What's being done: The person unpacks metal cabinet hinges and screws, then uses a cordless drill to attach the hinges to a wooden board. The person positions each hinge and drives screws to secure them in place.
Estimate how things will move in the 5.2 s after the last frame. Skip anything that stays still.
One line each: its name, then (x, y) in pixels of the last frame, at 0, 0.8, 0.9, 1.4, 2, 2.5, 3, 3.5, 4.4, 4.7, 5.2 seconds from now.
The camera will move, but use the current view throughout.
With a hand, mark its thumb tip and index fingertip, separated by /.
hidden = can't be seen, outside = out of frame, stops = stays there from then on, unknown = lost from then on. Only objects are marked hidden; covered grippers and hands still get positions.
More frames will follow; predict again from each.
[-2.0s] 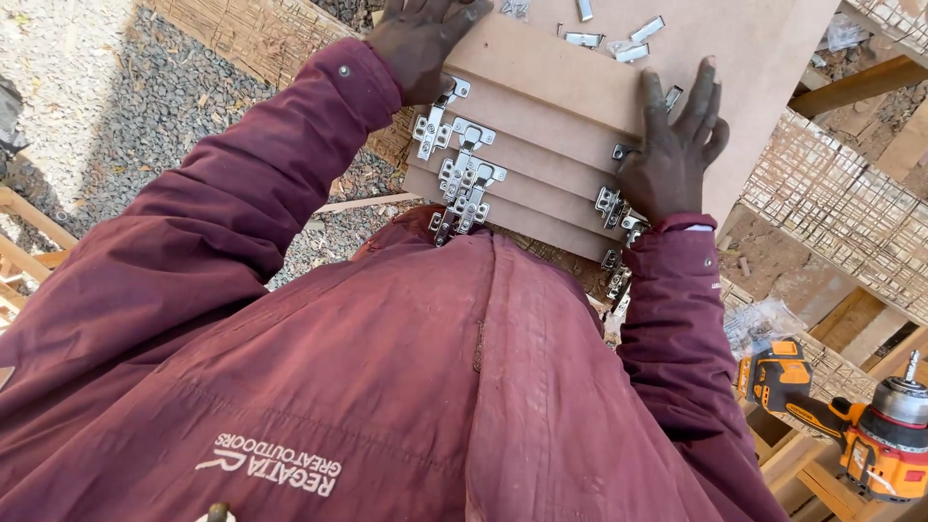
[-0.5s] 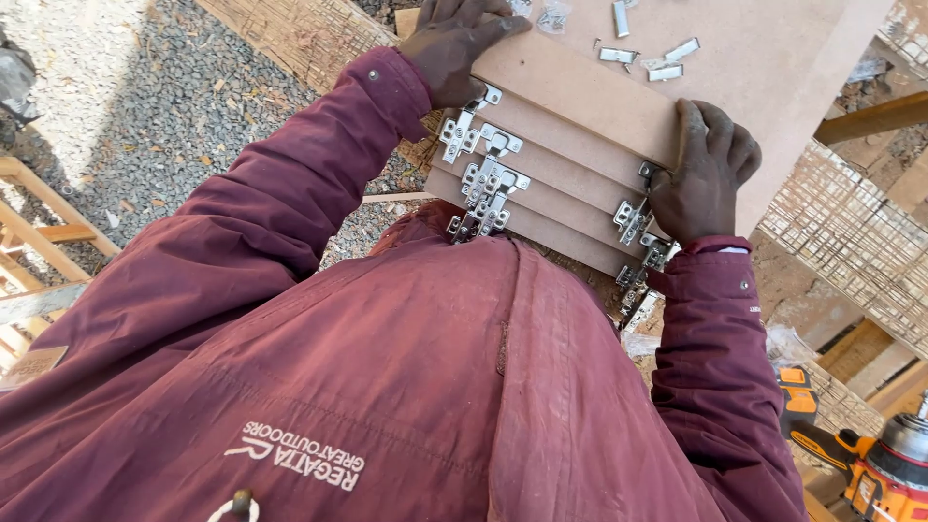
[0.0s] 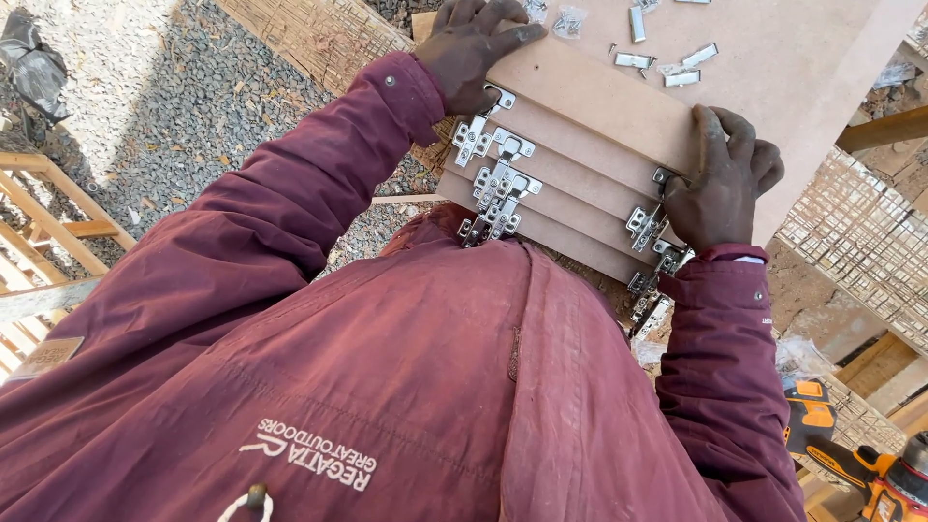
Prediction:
orange cordless drill: (867, 467) (867, 467) (867, 467) (867, 467) (867, 467) (867, 467) (867, 467) (867, 467) (867, 467) (886, 479) (803, 322)
narrow wooden strip: (583, 91) (589, 90) (587, 94) (586, 94) (611, 99) (598, 96) stops
left hand: (490, 92)/(543, 31) (487, 84)/(550, 29) (482, 79)/(549, 28) (480, 77)/(551, 30) (590, 140)/(631, 65) (681, 115)/(685, 108) (704, 106)/(681, 106) (690, 126)/(704, 108) (681, 105)/(669, 109) (677, 104)/(665, 110) (687, 107)/(666, 121)
right hand: (682, 190)/(698, 110) (683, 184)/(703, 114) (681, 185)/(703, 114) (669, 185)/(674, 126) (628, 172)/(671, 128) (659, 171)/(690, 122) (705, 163)/(718, 168) (728, 140)/(741, 142) (746, 454)/(746, 451) (842, 440)/(858, 450) (759, 289)/(764, 272)

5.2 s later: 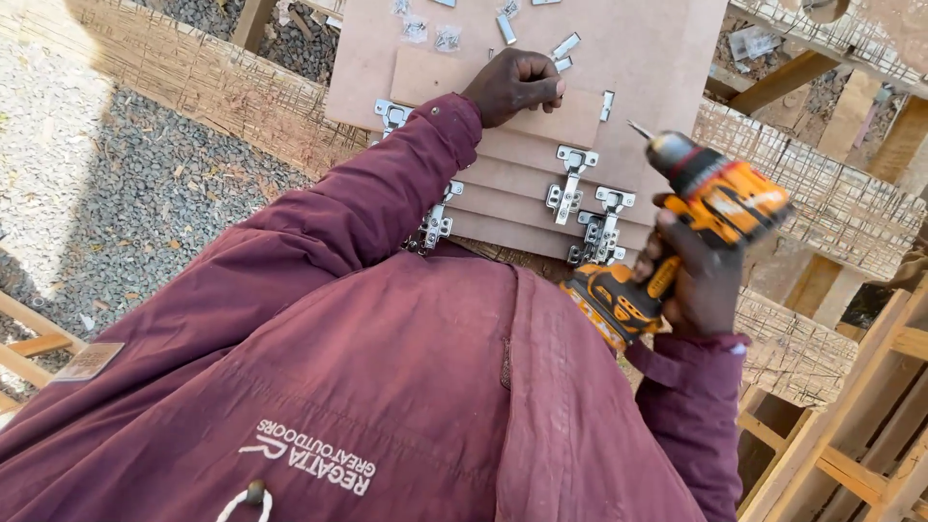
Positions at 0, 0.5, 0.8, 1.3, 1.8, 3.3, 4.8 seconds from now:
orange cordless drill: (689, 225) (633, 183) (632, 178) (649, 180) (666, 183) (661, 139) (644, 223)
small metal screw: hidden (570, 99) (568, 95) (585, 96) (590, 154) stops
left hand: (567, 82)/(555, 99) (568, 86)/(563, 98) (567, 83)/(562, 96) (557, 88)/(568, 83) (553, 145)/(574, 89) (552, 143)/(579, 87) (530, 19)/(530, 27)
right hand: (661, 216)/(664, 202) (603, 176)/(598, 169) (599, 174)/(598, 169) (619, 178)/(625, 179) (641, 204)/(657, 231) (653, 181)/(665, 162) (620, 234)/(638, 205)

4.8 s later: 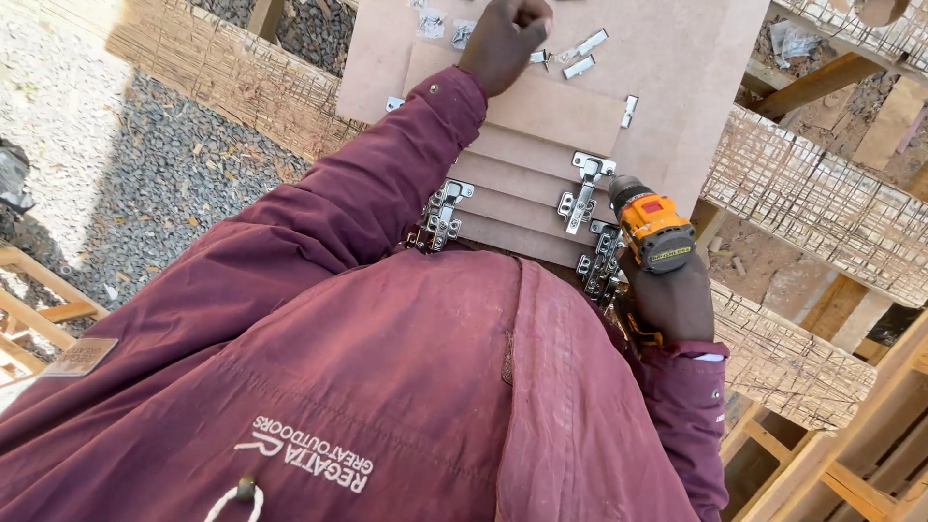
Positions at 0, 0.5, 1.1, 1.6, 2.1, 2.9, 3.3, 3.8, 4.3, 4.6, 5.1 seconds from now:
orange cordless drill: (650, 244) (684, 272) (647, 279) (602, 265) (593, 265) (556, 238) (535, 202) (478, 129) (458, 101) (456, 94) (451, 90)
small metal screw: hidden hidden hidden (485, 188) (464, 191) (448, 168) (430, 132) (391, 106) (386, 104) stops
left hand: (547, 21)/(546, 30) (548, 53)/(539, 48) (524, 149)/(528, 142) (474, 186)/(487, 175) (453, 189)/(466, 179) (408, 159)/(409, 136) (430, 157)/(407, 137) (443, 165)/(419, 136) (451, 164)/(434, 135) (451, 167)/(435, 139) (448, 167)/(433, 143)
right hand: (624, 252)/(646, 222) (641, 270)/(647, 263) (601, 282)/(615, 283) (557, 288)/(574, 253) (549, 290)/(569, 251) (516, 256)/(535, 249) (499, 215)/(524, 183) (451, 156)/(468, 146) (440, 134)/(460, 137) (439, 129)/(457, 130) (434, 125)/(447, 110)

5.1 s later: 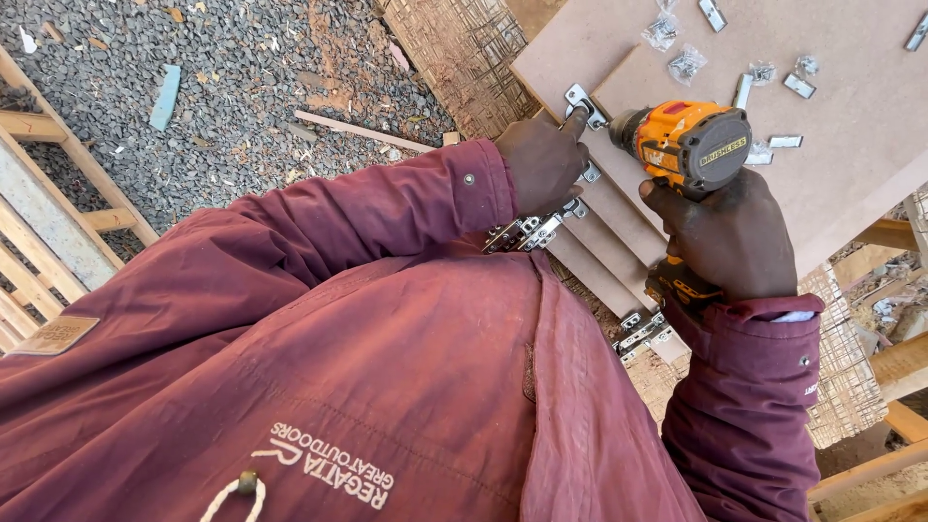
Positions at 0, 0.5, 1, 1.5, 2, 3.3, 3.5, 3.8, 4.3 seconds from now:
orange cordless drill: (684, 162) (683, 160) (680, 153) (668, 141) (657, 146) (703, 397) (710, 405) (709, 392) (667, 327)
left hand: (583, 191)/(574, 153) (581, 191)/(575, 158) (580, 194)/(571, 167) (579, 192)/(568, 175) (584, 202)/(569, 179) (721, 114)/(729, 106) (718, 117)/(722, 110) (739, 126)/(726, 126) (591, 212)/(598, 205)
right hand: (650, 189)/(656, 169) (650, 189)/(656, 196) (654, 189)/(679, 166) (658, 178)/(678, 148) (653, 182)/(671, 152) (666, 389)/(663, 402) (672, 392)/(672, 396) (674, 381)/(683, 378) (630, 328)/(651, 325)

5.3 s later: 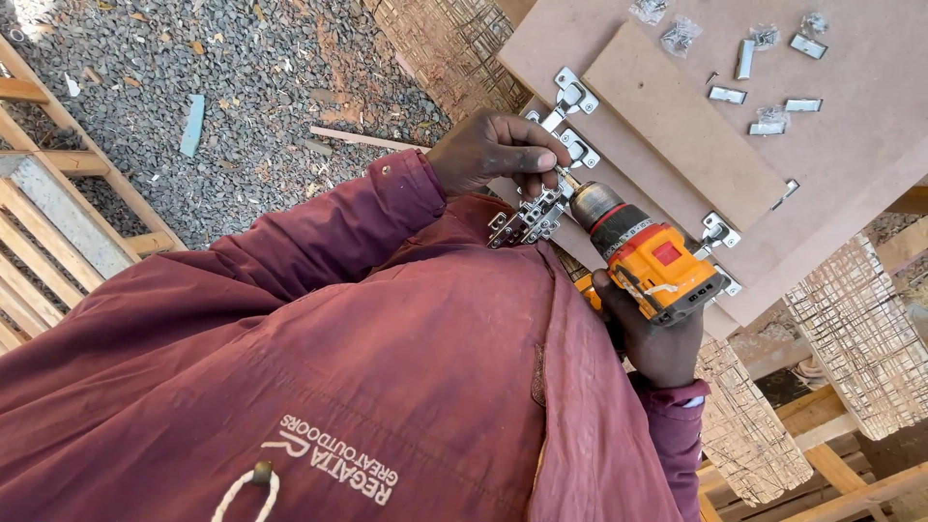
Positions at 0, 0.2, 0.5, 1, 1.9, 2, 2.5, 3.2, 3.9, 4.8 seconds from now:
orange cordless drill: (648, 270) (647, 267) (665, 185) (654, 104) (631, 67) (632, 68) (630, 67) (672, 271) (777, 443) (781, 414)
small metal screw: (558, 170) (558, 166) (579, 84) (563, 73) (561, 73) (560, 75) (560, 75) (568, 79) stops
left hand: (552, 162)/(565, 158) (553, 155)/(569, 154) (557, 128)/(562, 56) (549, 127)/(558, 64) (551, 128)/(558, 66) (551, 127)/(558, 66) (550, 129)/(556, 67) (545, 133)/(563, 94) (681, 91)/(674, 67) (764, 248)/(779, 237)
right hand: (597, 266)/(615, 287) (598, 261)/(622, 277) (619, 204)/(628, 231) (616, 138)/(638, 167) (626, 107)/(656, 83) (630, 109)/(655, 85) (630, 107)/(653, 86) (623, 272)/(648, 253) (746, 422)/(747, 399) (740, 401)/(728, 407)

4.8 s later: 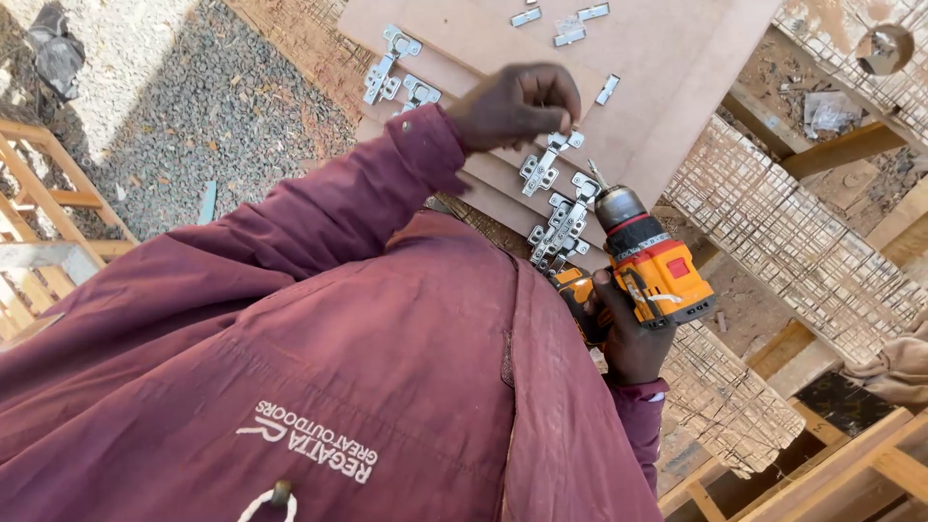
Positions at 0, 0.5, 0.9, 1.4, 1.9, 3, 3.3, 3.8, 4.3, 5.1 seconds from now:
orange cordless drill: (642, 278) (640, 256) (645, 258) (622, 233) (604, 183) (616, 127) (612, 126) (607, 122) (584, 190) (736, 199)
small metal screw: hidden (565, 155) (563, 157) (562, 143) (562, 129) (546, 113) (547, 116) (551, 119) stops
left hand: (569, 116)/(578, 102) (553, 147)/(564, 138) (557, 145)/(564, 142) (556, 132)/(564, 145) (555, 125)/(561, 131) (555, 143)/(579, 142) (557, 144)/(577, 145) (555, 143)/(578, 140) (550, 148)/(571, 140) (538, 168)/(550, 138)
right hand: (598, 273)/(595, 288) (584, 265)/(592, 285) (587, 272)/(594, 284) (579, 231)/(611, 228) (569, 181)/(589, 176) (598, 158)/(623, 154) (600, 154)/(620, 137) (601, 151)/(626, 134) (573, 215)/(595, 202) (726, 216)/(739, 172)

